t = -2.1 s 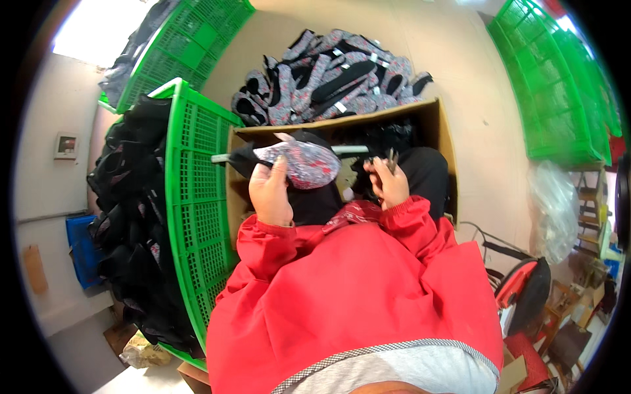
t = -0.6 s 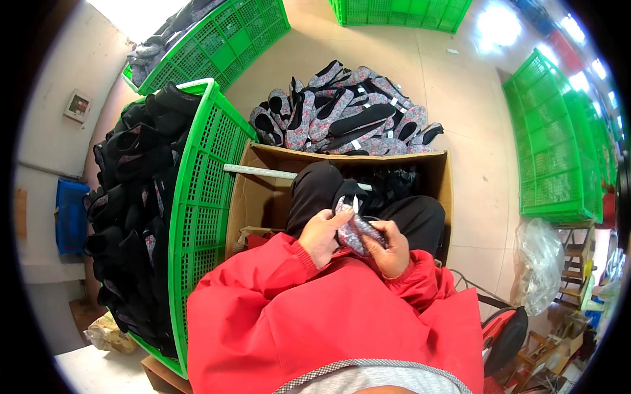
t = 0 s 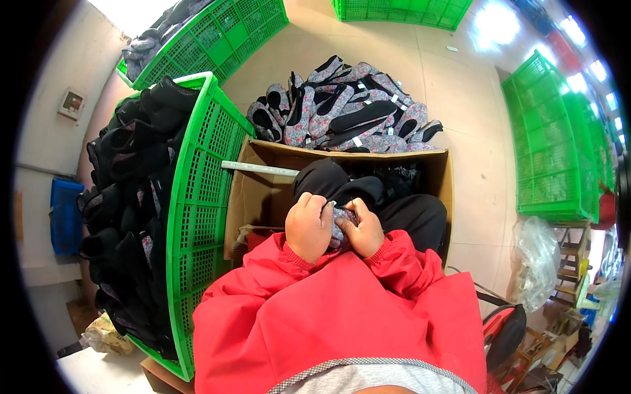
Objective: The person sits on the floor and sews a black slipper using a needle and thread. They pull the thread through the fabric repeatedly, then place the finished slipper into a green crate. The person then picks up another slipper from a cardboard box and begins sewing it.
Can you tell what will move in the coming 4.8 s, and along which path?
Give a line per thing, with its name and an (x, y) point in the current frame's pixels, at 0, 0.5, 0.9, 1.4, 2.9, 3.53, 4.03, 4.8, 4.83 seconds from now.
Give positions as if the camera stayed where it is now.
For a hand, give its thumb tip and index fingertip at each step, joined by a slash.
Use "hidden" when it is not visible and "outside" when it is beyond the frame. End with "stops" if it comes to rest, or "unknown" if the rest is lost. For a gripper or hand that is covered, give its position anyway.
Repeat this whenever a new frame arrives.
black slipper with floral lining: (345, 217) (328, 208) (329, 200) (325, 202) (325, 209) (323, 201) (322, 203) (319, 220) (320, 222)
small thread snips: (350, 215) (348, 182) (352, 173) (351, 182) (342, 202) (335, 197) (341, 202) (363, 215) (365, 217)
left hand: (329, 206)/(325, 206) (319, 206)/(306, 194) (326, 216)/(313, 203) (323, 217)/(312, 215) (308, 188)/(304, 182) (297, 172)/(295, 167) (296, 175)/(295, 177) (279, 187)/(291, 159) (275, 190)/(293, 160)
right hand: (337, 220)/(346, 211) (329, 194)/(334, 189) (332, 181)/(337, 178) (331, 186)/(340, 183) (332, 213)/(340, 201) (324, 210)/(332, 200) (328, 214)/(336, 207) (348, 235)/(353, 222) (348, 237)/(353, 224)

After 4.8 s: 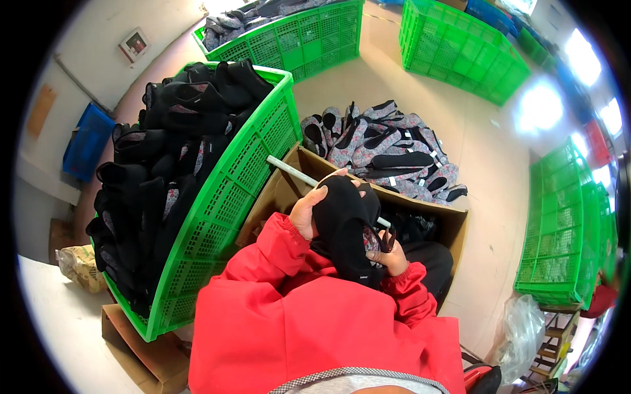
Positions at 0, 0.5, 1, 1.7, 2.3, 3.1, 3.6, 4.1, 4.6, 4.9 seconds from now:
black slipper with floral lining: (350, 231) (350, 236) (341, 226) (356, 235) (358, 239) (360, 240) (355, 240) (339, 232) (333, 239) (349, 268)
small thread snips: (386, 241) (381, 246) (384, 252) (416, 250) (419, 247) (419, 247) (414, 248) (395, 256) (388, 264) (396, 265)
left hand: (328, 188)/(346, 171) (334, 195)/(342, 180) (315, 178)/(317, 168) (324, 183)/(325, 179) (324, 186)/(323, 187) (324, 190)/(323, 188) (319, 190)/(320, 187) (367, 272)/(367, 261) (366, 289)/(368, 275) (370, 245)/(384, 230)
right hand: (367, 255)/(375, 245) (363, 260)/(368, 248) (380, 256)/(376, 243) (399, 247)/(399, 243) (404, 240)/(404, 237) (405, 241)/(404, 238) (399, 242)/(398, 240) (385, 252)/(382, 250) (376, 260)/(372, 260) (384, 260)/(381, 258)

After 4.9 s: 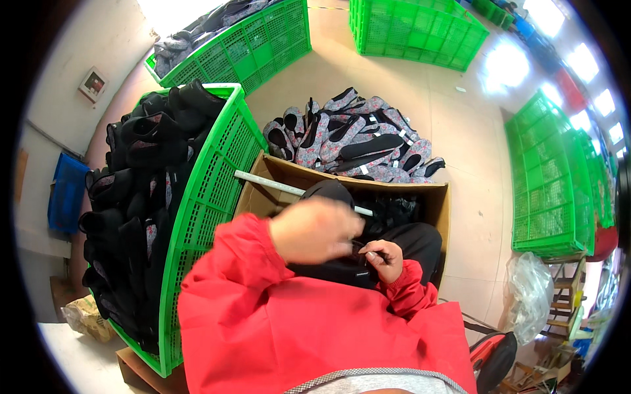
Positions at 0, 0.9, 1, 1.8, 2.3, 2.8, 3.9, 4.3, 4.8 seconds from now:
black slipper with floral lining: (333, 269) (320, 254) (320, 253) (316, 247) (316, 248) (323, 242) (327, 246) (327, 244) (349, 225)
small thread snips: (380, 256) (377, 256) (379, 257) (373, 263) (372, 263) (375, 260) (375, 259) (376, 259) (416, 241)
left hand: (346, 243)/(357, 226) (333, 28)/outside (352, 138)/(362, 120) (348, 294)/(353, 276) (351, 293)/(354, 278) (342, 287)/(344, 274) (345, 288)/(342, 278) (342, 289)/(340, 278) (341, 250)/(325, 245)
right hand: (367, 254)/(363, 252) (365, 254)/(360, 254) (366, 253)/(362, 254) (358, 263)/(354, 264) (357, 262)/(353, 262) (361, 257)/(358, 257) (363, 256)/(359, 257) (364, 257)/(359, 258) (403, 232)/(405, 218)

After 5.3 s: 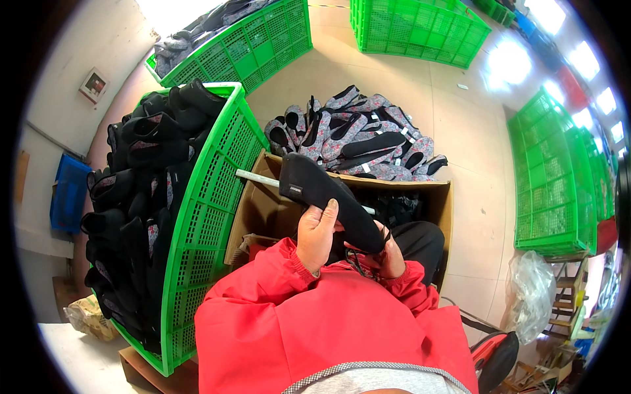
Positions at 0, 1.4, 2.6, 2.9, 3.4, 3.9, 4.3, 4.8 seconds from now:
black slipper with floral lining: (330, 200) (319, 241) (332, 228) (330, 228) (326, 236) stops
small thread snips: (386, 236) (371, 245) hidden hidden hidden hidden hidden hidden
left hand: (331, 203)/(339, 202) (358, 278)/(366, 268) (325, 75)/(318, 71) (335, 270)/(328, 258) (362, 273)/(362, 264) (363, 274)/(365, 262) stops
right hand: (389, 237)/(364, 221) (374, 253)/(351, 239) (379, 247)/(365, 242) (378, 244)/(360, 243) stops

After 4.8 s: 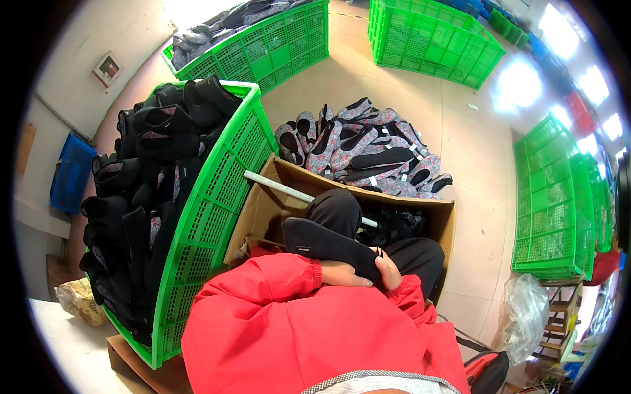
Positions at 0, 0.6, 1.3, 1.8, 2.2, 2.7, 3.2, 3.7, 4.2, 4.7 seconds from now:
black slipper with floral lining: (331, 247) (332, 247) (331, 248) (338, 233) (340, 227) (366, 261) (338, 263) (340, 267) (354, 258) (361, 251)
small cardboard box: hidden hidden hidden hidden hidden hidden hidden hidden outside (378, 98)
left hand: (364, 286)/(368, 276) (366, 285)/(369, 275) (368, 284)/(367, 273) (356, 282)/(368, 260) (358, 270)/(374, 249) (363, 255)/(377, 237) (362, 101)/(365, 85) (371, 71)/(360, 54) (364, 13)/(343, 12) (354, 56)/(331, 62)
right hand: (378, 257)/(362, 252) (379, 257)/(362, 252) (380, 258)/(363, 253) (387, 256)/(376, 252) (388, 256)/(373, 255) (388, 260)/(371, 257) (383, 270)/(369, 266) (385, 274)/(370, 271) (388, 268)/(370, 266) (390, 262)/(375, 261)

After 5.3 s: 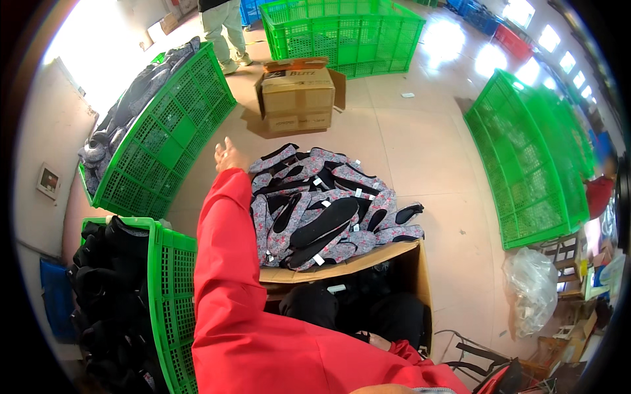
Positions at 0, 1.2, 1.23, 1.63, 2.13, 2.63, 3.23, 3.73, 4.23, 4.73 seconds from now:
black slipper with floral lining: (340, 333) (323, 359) (325, 358) (323, 369) (323, 372) (325, 359) (333, 350) (327, 353) (335, 351) (329, 349)
long white rod: (335, 289) (271, 288) (274, 285) (222, 293) (193, 273) (201, 174) (229, 164) (210, 152) (225, 163) (210, 108)
inside-out grey floral slipper: (275, 157) (275, 157) (275, 157) (275, 157) (275, 157) (275, 157) (256, 142) (257, 143) (256, 148) (250, 171)
left hand: (242, 153)/(228, 141) (234, 296)/(233, 289) (235, 292)/(234, 287) (175, 285)/(175, 285) (76, 263)/(71, 233) (178, 189)/(175, 184) (212, 181)/(210, 181) (174, 174)/(177, 163) (205, 182)/(204, 182) (183, 142)/(179, 138)
right hand: (369, 338)/(354, 341) (372, 353)/(355, 349) (373, 353)/(357, 349) (371, 358)/(353, 356) (371, 360)/(353, 357) (371, 352)/(354, 352) (375, 348)/(358, 348) (370, 345)/(353, 346) (372, 346)/(355, 346) (368, 343)/(352, 343)

